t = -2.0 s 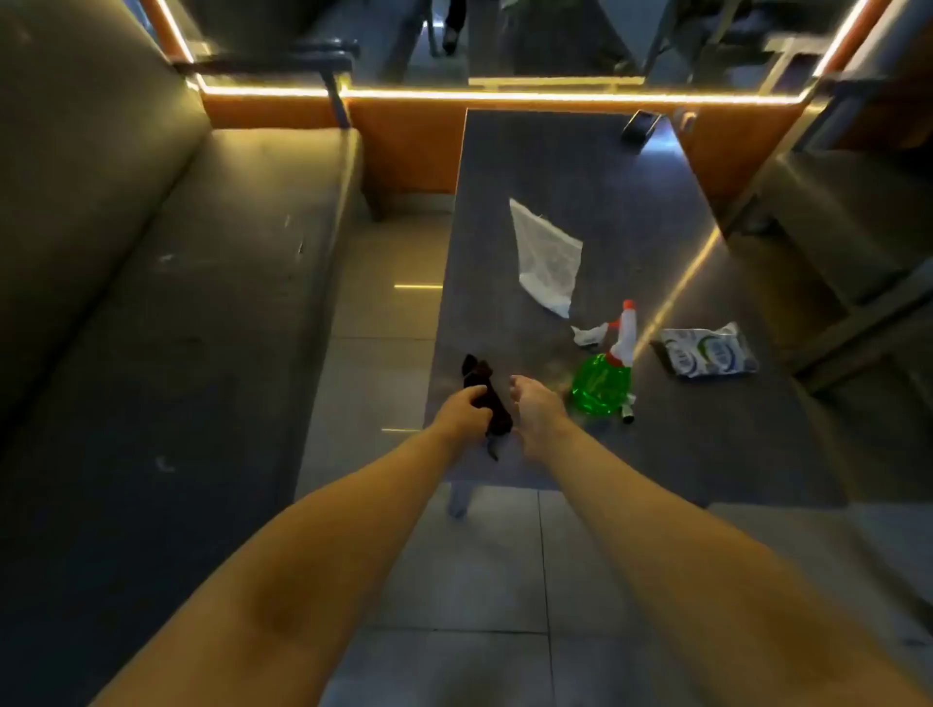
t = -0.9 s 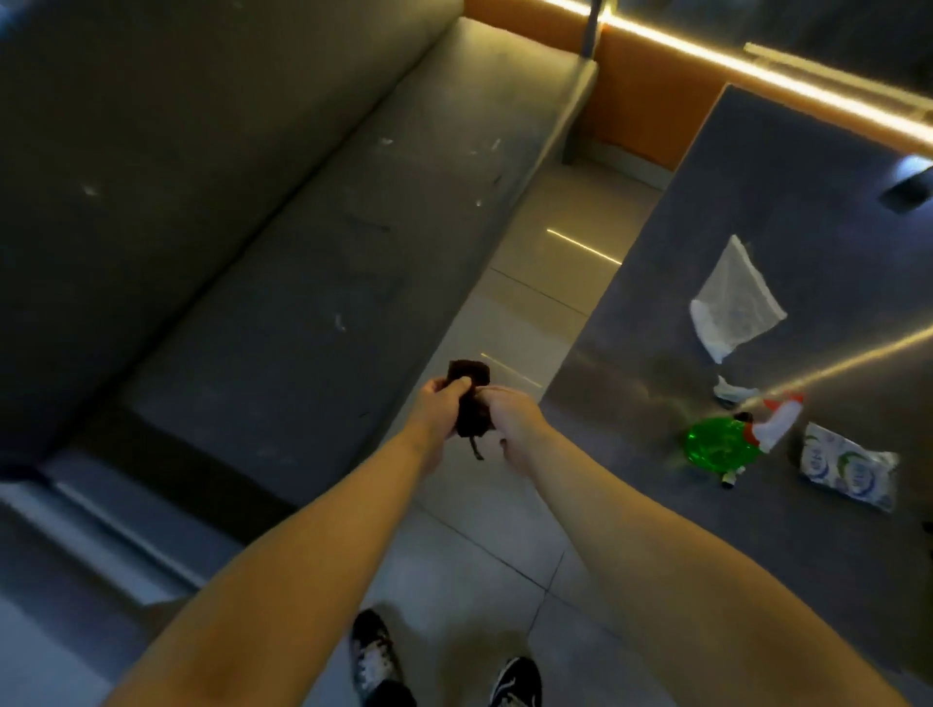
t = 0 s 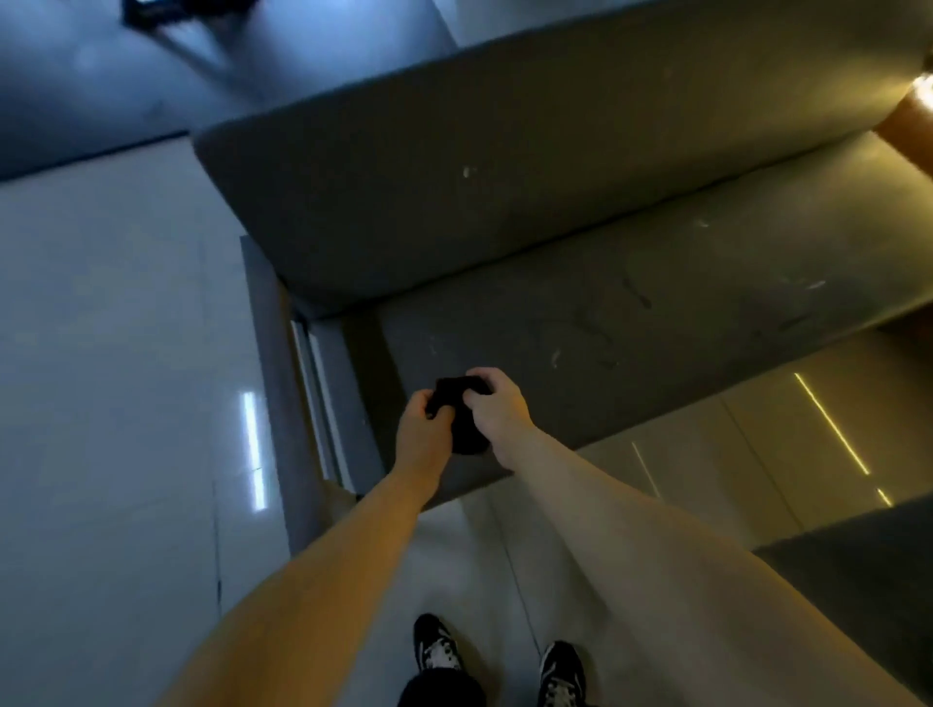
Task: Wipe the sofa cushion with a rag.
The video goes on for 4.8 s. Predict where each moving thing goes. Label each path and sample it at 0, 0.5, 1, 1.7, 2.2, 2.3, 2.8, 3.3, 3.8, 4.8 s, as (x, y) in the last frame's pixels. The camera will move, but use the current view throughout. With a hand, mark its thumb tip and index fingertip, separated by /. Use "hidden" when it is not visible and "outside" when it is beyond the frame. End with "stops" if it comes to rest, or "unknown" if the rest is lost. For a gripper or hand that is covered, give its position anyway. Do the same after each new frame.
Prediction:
small dark rag: (461, 413) (352, 332) (315, 324) (402, 449) (459, 441) (443, 427) (413, 431) (365, 410) (336, 381) (443, 452)
left hand: (445, 404)/(447, 390) (321, 320)/(310, 304) (286, 326)/(276, 332) (396, 458)/(384, 452) (455, 474)/(437, 475) (456, 475)/(436, 476) (425, 468)/(402, 468) (358, 412)/(364, 412) (344, 392)/(347, 380) (402, 502)/(388, 473)
right hand: (472, 390)/(467, 376) (348, 316)/(366, 321) (296, 304)/(290, 300) (398, 443)/(372, 428) (451, 434)/(437, 439) (442, 424)/(425, 421) (439, 438)/(406, 440) (357, 394)/(347, 398) (339, 377)/(326, 366) (456, 452)/(453, 430)

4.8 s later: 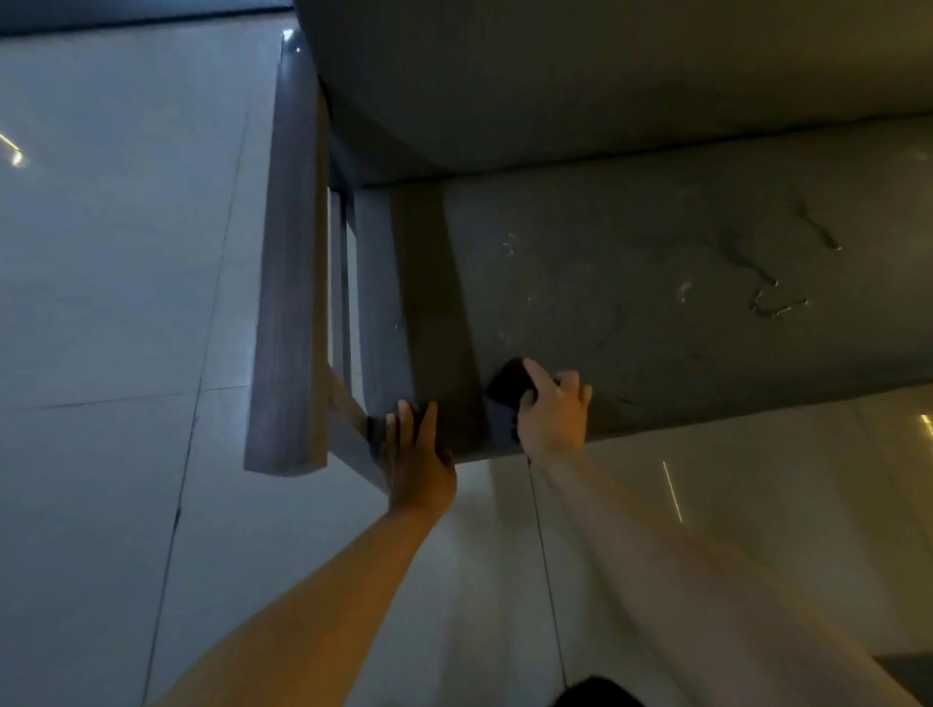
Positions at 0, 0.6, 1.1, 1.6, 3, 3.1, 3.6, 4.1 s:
small dark rag: (513, 388) (468, 426) (442, 432) (488, 420) (463, 437) (467, 441) (478, 434) (458, 430)
right hand: (533, 390)/(532, 360) (477, 430)/(467, 396) (449, 436)/(443, 412) (503, 423)/(499, 412) (467, 437)/(463, 409) (469, 449)/(466, 415) (486, 434)/(473, 402) (468, 431)/(462, 397)

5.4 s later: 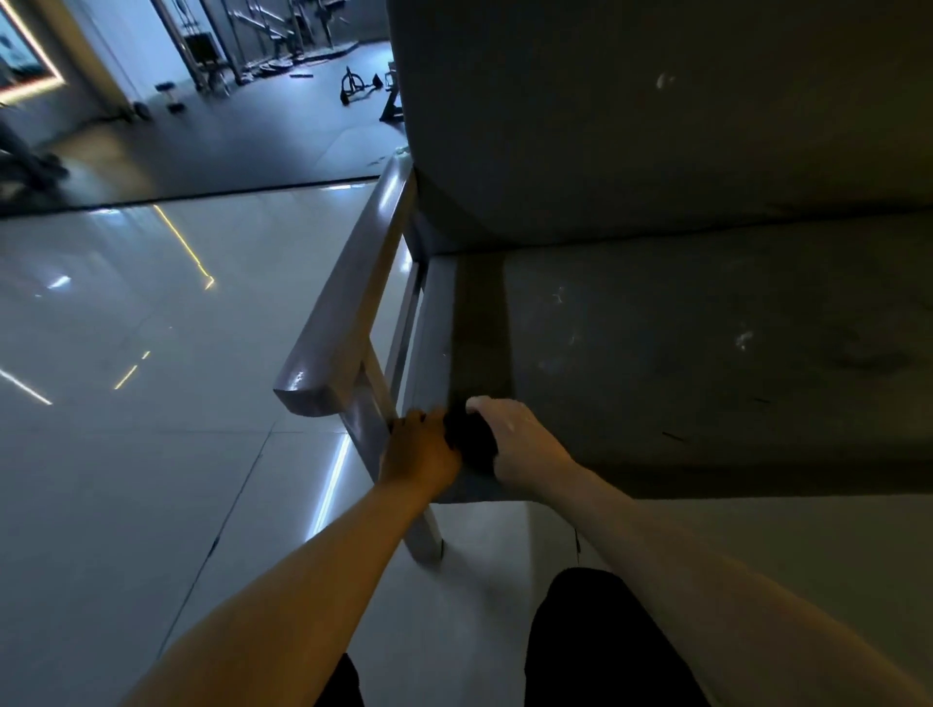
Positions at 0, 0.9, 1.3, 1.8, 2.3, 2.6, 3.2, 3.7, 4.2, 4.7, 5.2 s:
small dark rag: (471, 434) (437, 363) (450, 361) (441, 322) (444, 264) (439, 258) (453, 292) (486, 285) (562, 249) (507, 260) (526, 256)
left hand: (456, 437)/(445, 421) (432, 361)/(432, 354) (501, 362)/(476, 333) (463, 321)/(441, 297) (451, 261)/(444, 257) (443, 259)/(439, 254) (455, 299)/(451, 296) (476, 282)/(479, 275) (510, 272)/(501, 254) (513, 283)/(501, 258) (523, 284)/(504, 257)
right hand: (491, 452)/(471, 408) (452, 373)/(432, 360) (516, 341)/(510, 318) (498, 307)/(492, 292) (488, 278)/(483, 263) (487, 273)/(482, 271) (481, 299)/(475, 285) (489, 293)/(491, 262) (566, 248)/(567, 230) (518, 264)/(497, 253) (538, 265)/(520, 246)

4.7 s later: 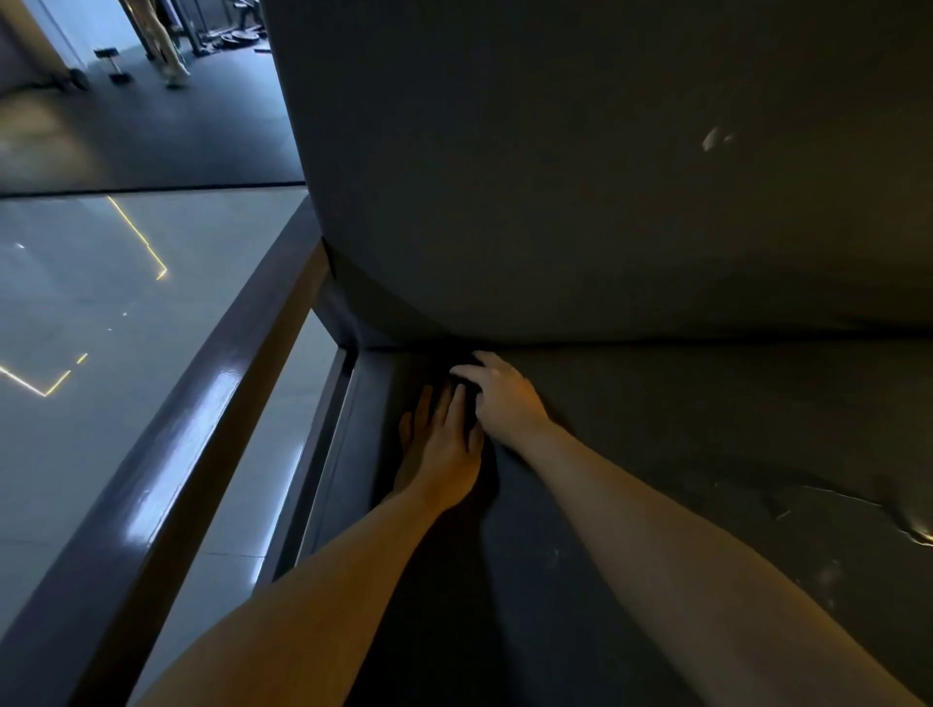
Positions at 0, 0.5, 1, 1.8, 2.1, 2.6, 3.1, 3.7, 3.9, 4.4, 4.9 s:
small dark rag: (469, 379) (497, 377) (589, 376) (530, 438) (534, 446) (514, 439) (490, 393) (470, 445) (481, 457) (478, 496) (561, 524)
left hand: (477, 421)/(461, 377) (491, 428)/(465, 378) (486, 433)/(476, 386) (487, 481)/(475, 428) (484, 489)/(478, 434) (487, 484)/(465, 427) (481, 462)/(456, 408) (463, 464)/(440, 400) (468, 473)/(454, 413) (464, 543)/(448, 473) (479, 632)/(461, 551)
right hand: (485, 389)/(456, 365) (514, 393)/(490, 359) (600, 401)/(587, 358) (546, 472)/(515, 430) (563, 472)/(530, 427) (539, 458)/(512, 418) (516, 405)/(484, 373) (492, 443)/(459, 428) (503, 463)/(467, 443) (499, 494)/(467, 474) (578, 549)/(549, 497)

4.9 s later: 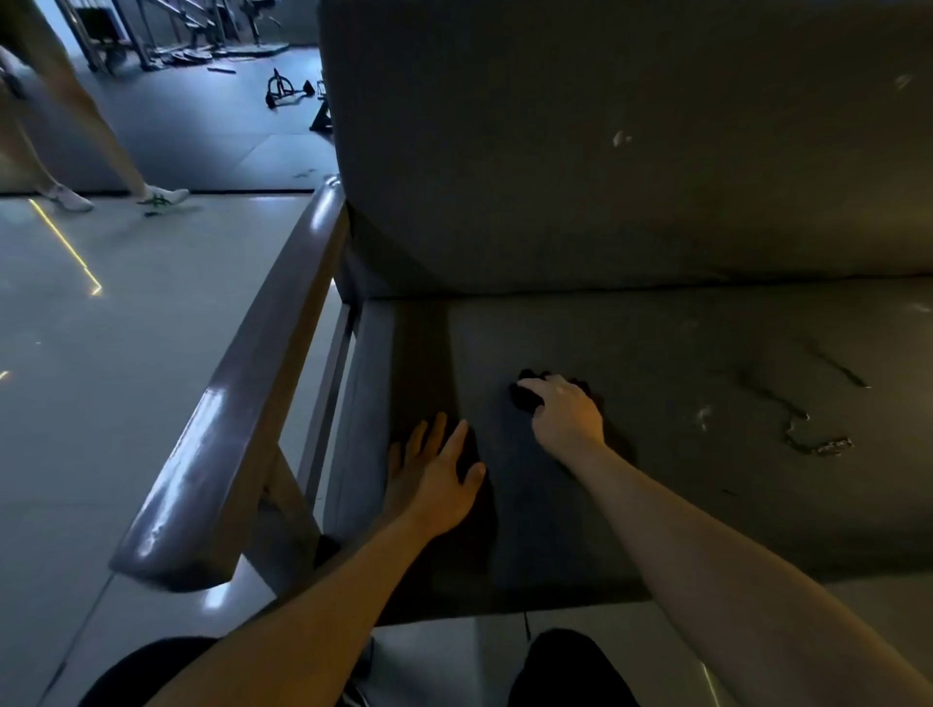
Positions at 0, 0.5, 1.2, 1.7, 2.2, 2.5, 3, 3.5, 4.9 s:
small dark rag: (531, 394) (502, 442) (500, 521) (511, 536) (586, 533) (633, 520) (660, 532) (622, 551) (619, 563)
left hand: (478, 459)/(461, 414) (482, 493)/(454, 440) (496, 562)/(471, 486) (503, 578)/(468, 503) (540, 589)/(521, 509) (536, 586)/(515, 507) (545, 587)/(543, 518) (576, 583)/(565, 517) (582, 582)/(570, 518)
right hand: (543, 406)/(521, 379) (520, 446)/(495, 418) (497, 519)/(469, 520) (515, 529)/(500, 501) (605, 560)/(584, 512) (633, 543)/(626, 504) (664, 554)/(658, 513) (620, 575)/(610, 540) (627, 566)/(615, 540)

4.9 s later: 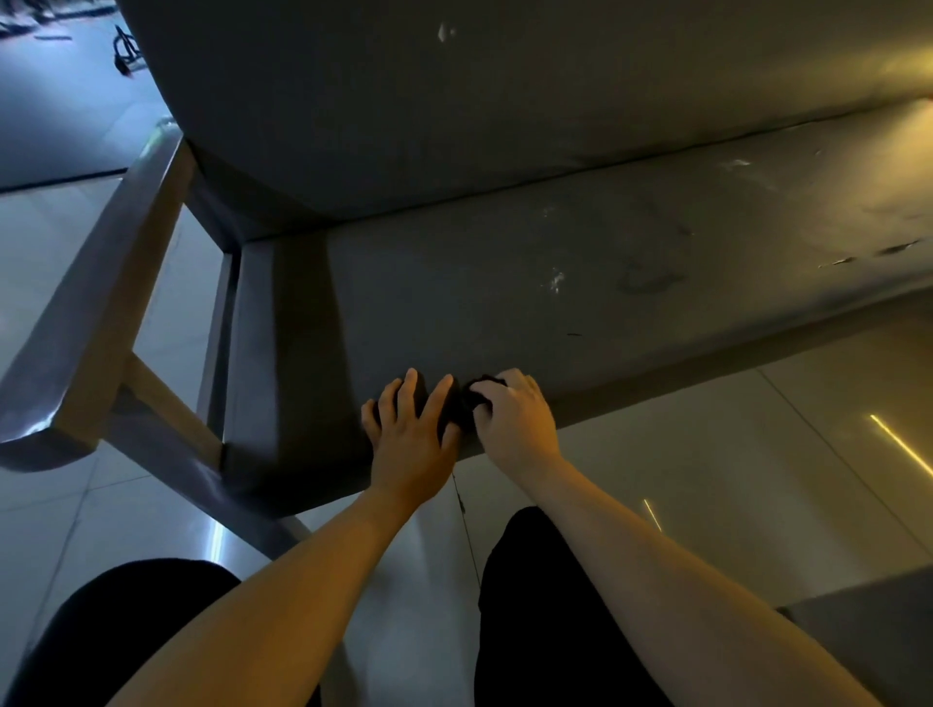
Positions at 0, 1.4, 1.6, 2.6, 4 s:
small dark rag: (480, 398) (555, 360) (493, 386) (416, 327) (318, 481)
left hand: (453, 421)/(442, 377) (455, 420)/(438, 374) (442, 425)/(429, 381) (390, 442)/(368, 403) (238, 516)/(248, 456)
right hand: (483, 397)/(477, 383) (555, 364)/(556, 346) (489, 389)/(491, 370) (413, 335)/(417, 313) (327, 489)/(327, 467)

